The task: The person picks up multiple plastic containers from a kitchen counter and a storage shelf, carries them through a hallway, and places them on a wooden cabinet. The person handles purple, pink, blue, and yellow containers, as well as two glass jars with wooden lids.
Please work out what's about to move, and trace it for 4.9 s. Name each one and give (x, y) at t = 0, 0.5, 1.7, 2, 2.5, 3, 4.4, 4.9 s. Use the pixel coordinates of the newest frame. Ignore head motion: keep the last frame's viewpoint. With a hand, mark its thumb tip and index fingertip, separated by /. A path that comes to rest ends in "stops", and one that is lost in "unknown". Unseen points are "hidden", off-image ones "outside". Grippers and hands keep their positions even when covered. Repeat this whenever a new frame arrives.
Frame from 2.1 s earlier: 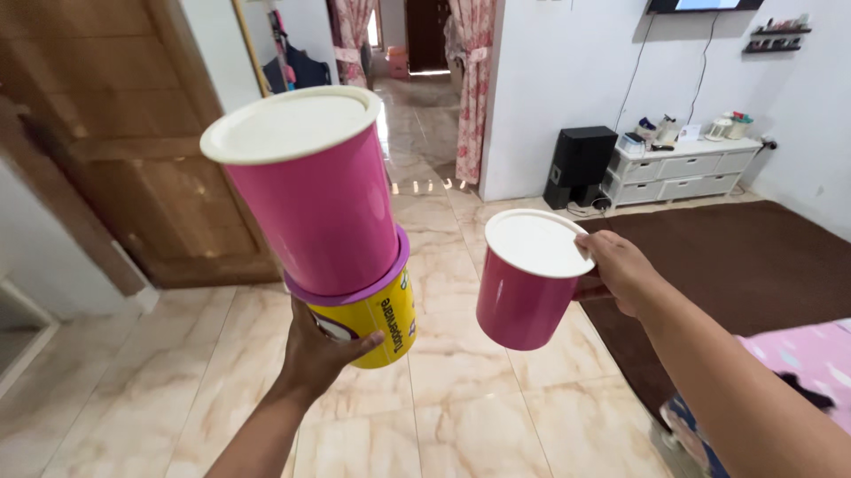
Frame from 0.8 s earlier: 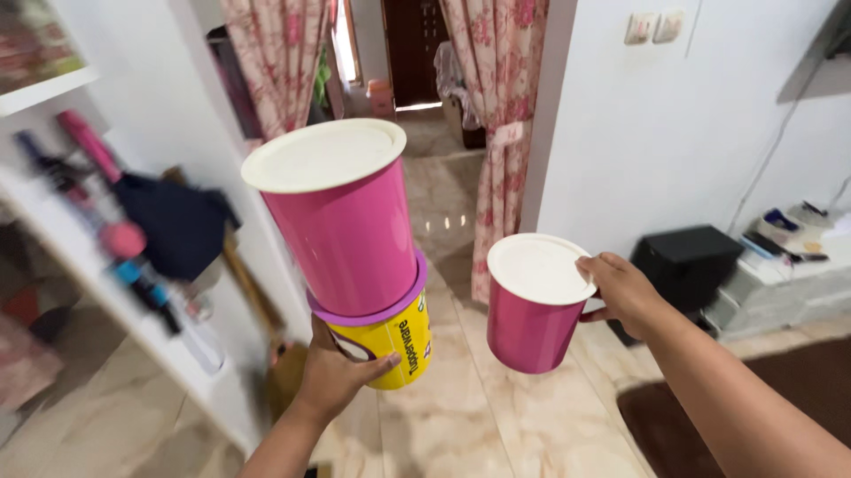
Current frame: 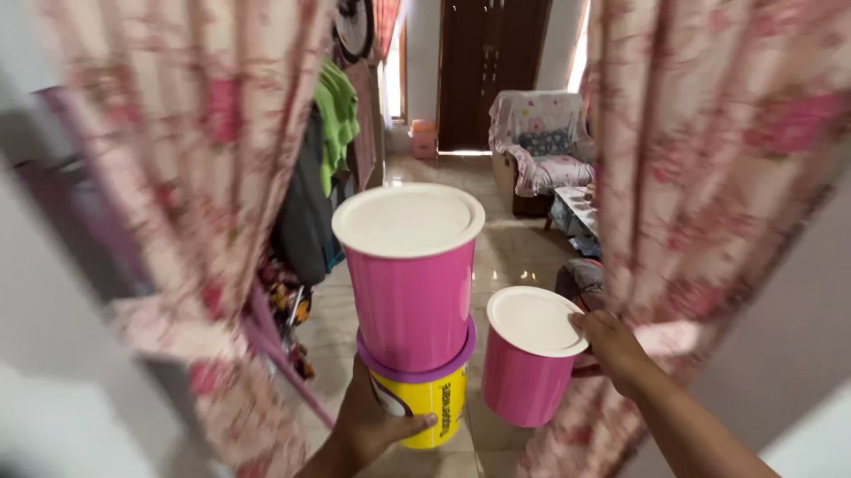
yellow Tupperware container with purple lid: (420, 396) (442, 224) (450, 110) (440, 98) (438, 78) (415, 64) (366, 52) (357, 52)
taller pink container with cream lid: (410, 281) (434, 158) (444, 76) (435, 68) (432, 52) (407, 40) (352, 34) (342, 35)
pink container with cream lid: (531, 357) (507, 237) (494, 123) (481, 111) (472, 92) (441, 68) (367, 50) (357, 50)
left hand: (429, 425)/(386, 335) (448, 221)/(425, 193) (454, 105)/(442, 98) (444, 95)/(434, 87) (441, 76)/(433, 68) (418, 63)/(409, 57) (365, 55)/(351, 50) (356, 56)/(343, 52)
right hand: (576, 316)/(571, 328) (532, 206)/(530, 214) (505, 103)/(505, 109) (491, 93)/(491, 98) (481, 77)/(481, 81) (449, 56)/(448, 61) (360, 44)/(357, 48) (348, 43)/(345, 47)

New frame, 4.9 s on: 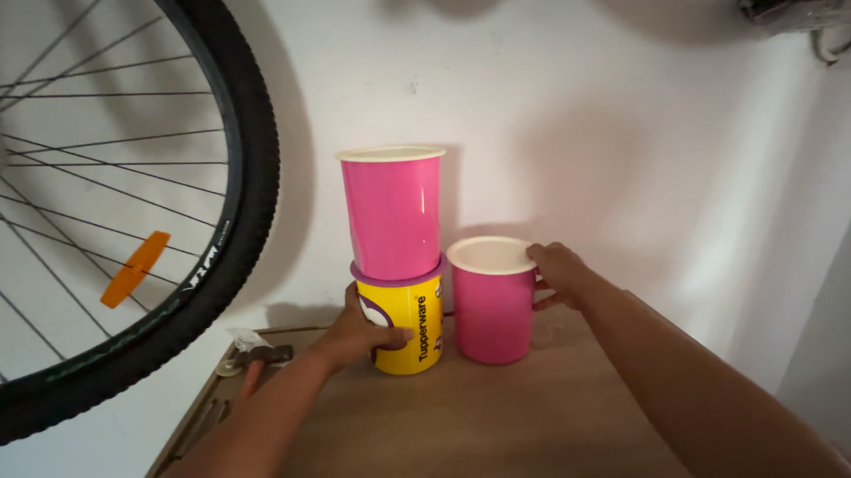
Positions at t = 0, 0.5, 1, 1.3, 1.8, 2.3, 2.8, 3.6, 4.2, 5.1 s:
taller pink container with cream lid: (394, 214) (395, 214) (406, 196) (517, 177) (602, 280) (582, 292) outside hidden hidden hidden
left hand: (406, 331)/(365, 284) (408, 291)/(345, 231) (418, 249)/(366, 187) (405, 209)/(382, 199) (383, 219)/(401, 224) (367, 263)/(386, 263) outside/(234, 472) unknown
right hand: (529, 249)/(524, 259) (516, 221)/(542, 216) (393, 213)/(452, 140) (509, 191)/(555, 139) (599, 292)/(633, 255) (578, 310)/(608, 264) (549, 444)/(520, 348) unknown

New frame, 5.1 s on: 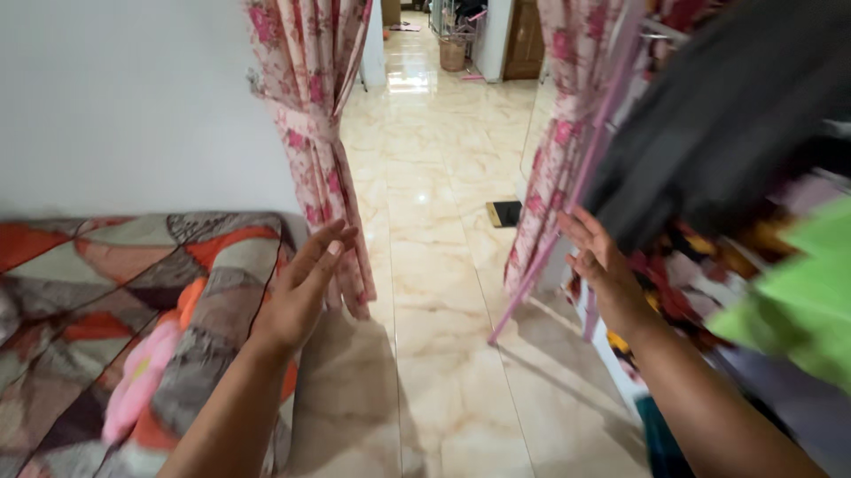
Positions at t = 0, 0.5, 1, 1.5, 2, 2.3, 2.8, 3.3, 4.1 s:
left hand: (337, 247)/(344, 224) (395, 88)/(405, 95) (410, 44)/(415, 52) (397, 9)/(401, 17) outside outside outside outside outside
right hand: (587, 252)/(576, 210) (492, 103)/(496, 94) (484, 39)/(484, 40) (468, 11)/(472, 15) outside outside outside outside outside

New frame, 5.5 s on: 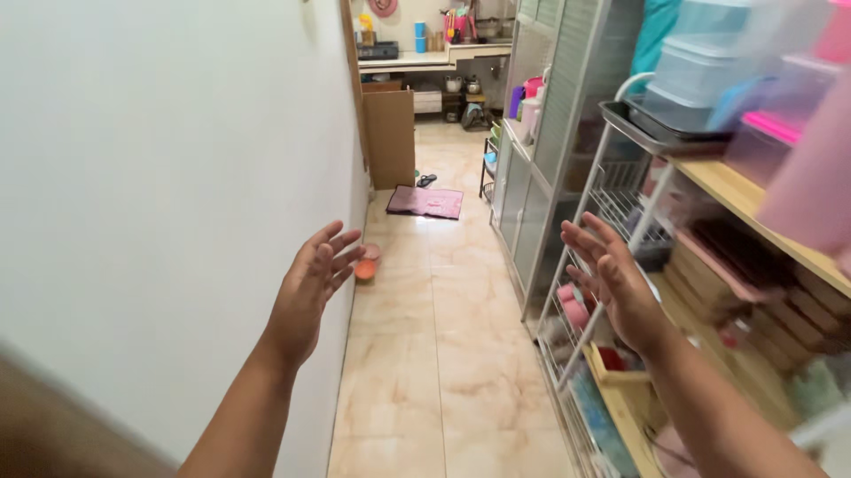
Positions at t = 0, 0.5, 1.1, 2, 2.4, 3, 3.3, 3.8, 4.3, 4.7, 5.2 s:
left hand: (320, 244)/(340, 223) (397, 87)/(402, 89) (388, 41)/(391, 46) (408, 17)/(410, 21) (419, 7)/(421, 9) (424, 1)/(425, 4) outside/(421, 2) outside (412, 1)/(412, 5) (410, 6)/(412, 11) (414, 11)/(415, 15)
right hand: (610, 257)/(586, 217) (538, 104)/(536, 100) (477, 52)/(479, 53) (465, 16)/(467, 20) (470, 12)/(474, 14) outside outside/(460, 1) outside/(450, 0) (434, 3)/(435, 5) (429, 13)/(432, 15) (429, 15)/(431, 19)

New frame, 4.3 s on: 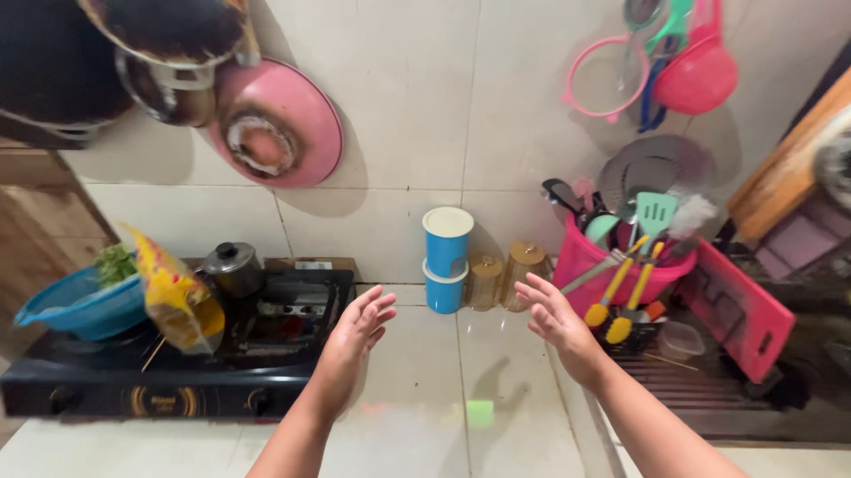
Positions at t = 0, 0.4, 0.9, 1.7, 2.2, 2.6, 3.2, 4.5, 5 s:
larger blue container with cream lid: (447, 242) (447, 242) (447, 242) (413, 275) (384, 296) (380, 276) (504, 302) hidden hidden
smaller blue container with cream lid: (444, 292) (444, 292) (444, 292) (444, 292) (442, 285) (452, 268) (606, 316) hidden hidden
left hand: (371, 309)/(382, 289) (378, 247)/(389, 246) (404, 241)/(410, 243) (425, 267)/(398, 238) (400, 286)/(371, 258) (394, 268)/(368, 238) (486, 280)/(514, 246) unknown
right hand: (539, 307)/(531, 277) (482, 260)/(490, 249) (476, 233)/(481, 239) (447, 233)/(444, 244) (431, 281)/(443, 241) (450, 258)/(458, 223) (607, 290)/(659, 242) unknown

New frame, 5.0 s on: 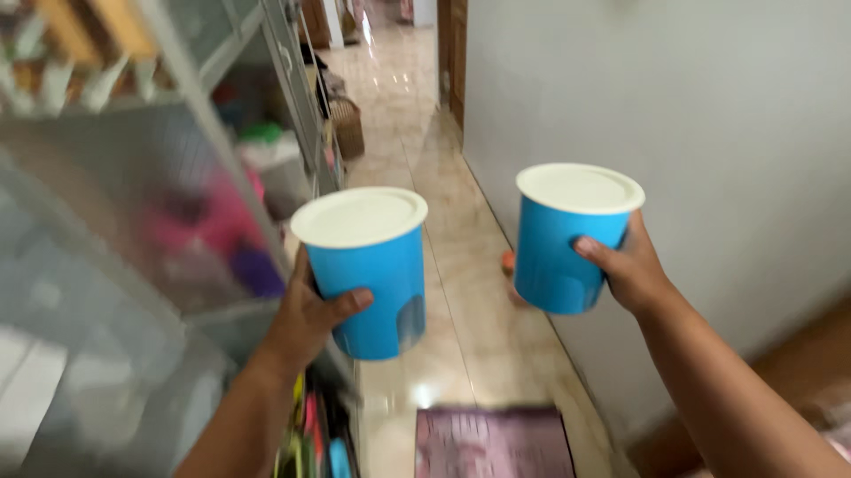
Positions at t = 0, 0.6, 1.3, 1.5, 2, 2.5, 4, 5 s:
larger blue container with cream lid: (367, 272) (386, 71) (393, 13) (383, 8) outside outside outside outside
smaller blue container with cream lid: (569, 239) (482, 67) (458, 9) (441, 4) outside outside outside outside
left hand: (365, 290)/(335, 219) (388, 69)/(371, 51) (395, 9)/(381, 5) (385, 3)/outside outside outside outside outside
right hand: (577, 239)/(596, 183) (481, 61)/(499, 41) (456, 1)/outside outside outside outside outside outside

